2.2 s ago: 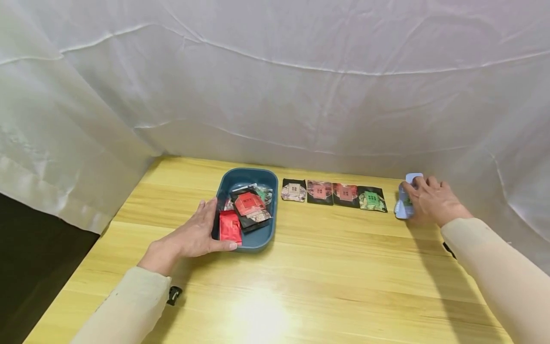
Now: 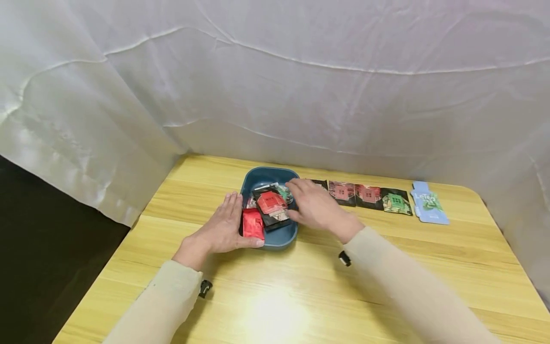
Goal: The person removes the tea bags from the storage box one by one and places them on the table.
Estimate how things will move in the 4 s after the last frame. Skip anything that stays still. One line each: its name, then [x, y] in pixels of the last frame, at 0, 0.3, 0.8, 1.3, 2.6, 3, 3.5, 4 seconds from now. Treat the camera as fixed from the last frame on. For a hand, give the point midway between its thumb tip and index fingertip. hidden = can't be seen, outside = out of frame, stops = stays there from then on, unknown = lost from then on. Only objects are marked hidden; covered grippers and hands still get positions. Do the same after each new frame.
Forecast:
black tea bag with red label: [272, 204] [272, 204] [265, 205] [268, 222] [263, 213] [280, 198] [308, 200] [318, 217]
right hand: [288, 197] [270, 205] [264, 213] [274, 211] [271, 212] [289, 197] [318, 200] [327, 215]

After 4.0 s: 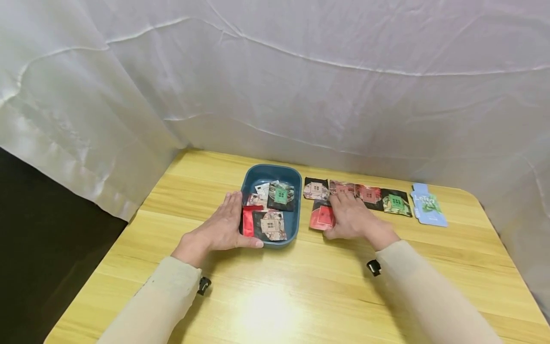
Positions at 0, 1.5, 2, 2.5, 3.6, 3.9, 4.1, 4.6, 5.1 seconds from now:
black tea bag with beige label: [270, 226] [270, 226] [270, 226] [266, 226] [265, 223] [264, 217] [266, 211] [286, 202] [322, 208]
right hand: [329, 214] [310, 200] [277, 212] [272, 225] [272, 225] [269, 219] [272, 212] [294, 206] [329, 211]

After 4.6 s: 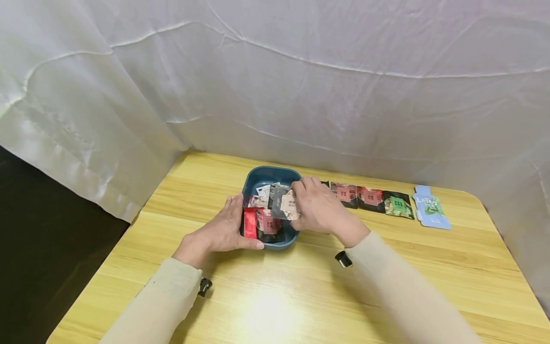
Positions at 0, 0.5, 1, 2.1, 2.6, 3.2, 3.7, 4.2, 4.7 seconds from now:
black tea bag with beige label: [286, 204] [322, 209] [345, 218] stops
right hand: [295, 207] [330, 213] [353, 221] [349, 220] [313, 202] [270, 222] stops

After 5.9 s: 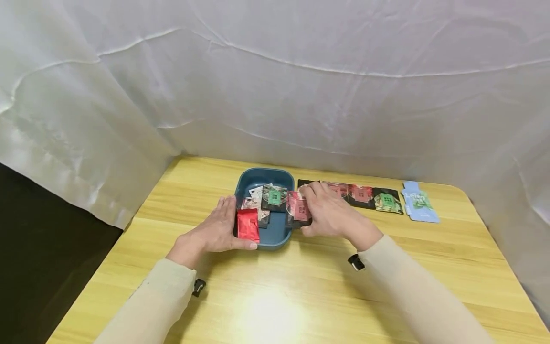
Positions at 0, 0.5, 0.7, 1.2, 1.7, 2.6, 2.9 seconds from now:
black tea bag with pink label: [298, 209] [327, 214] [347, 215] [370, 220] [369, 222] stops
right hand: [302, 210] [330, 213] [351, 214] [374, 220] [372, 222] [343, 202] [302, 202]

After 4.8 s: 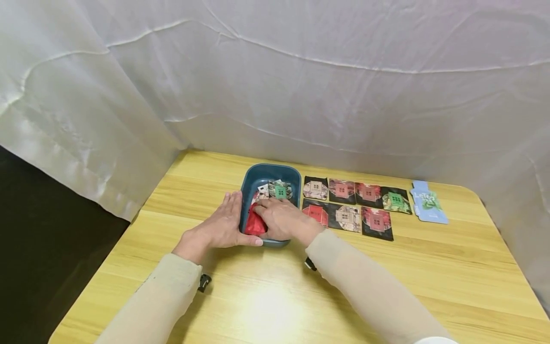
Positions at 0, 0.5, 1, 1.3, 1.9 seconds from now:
shiny red tea packet: [255, 224] [256, 220] [255, 218] [258, 213] [295, 208]
right hand: [256, 223] [260, 219] [257, 216] [258, 212] [297, 209]

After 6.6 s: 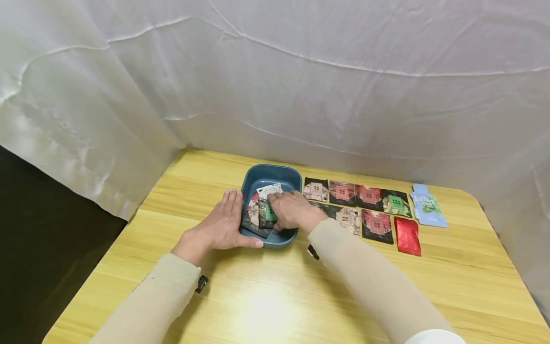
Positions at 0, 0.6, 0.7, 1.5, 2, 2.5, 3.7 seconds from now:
black tea bag with green label: [269, 212] [269, 207] [269, 205] [335, 212] [392, 221] [444, 235] [430, 240]
right hand: [273, 216] [272, 208] [273, 204] [338, 212] [396, 223] [447, 235] [427, 230]

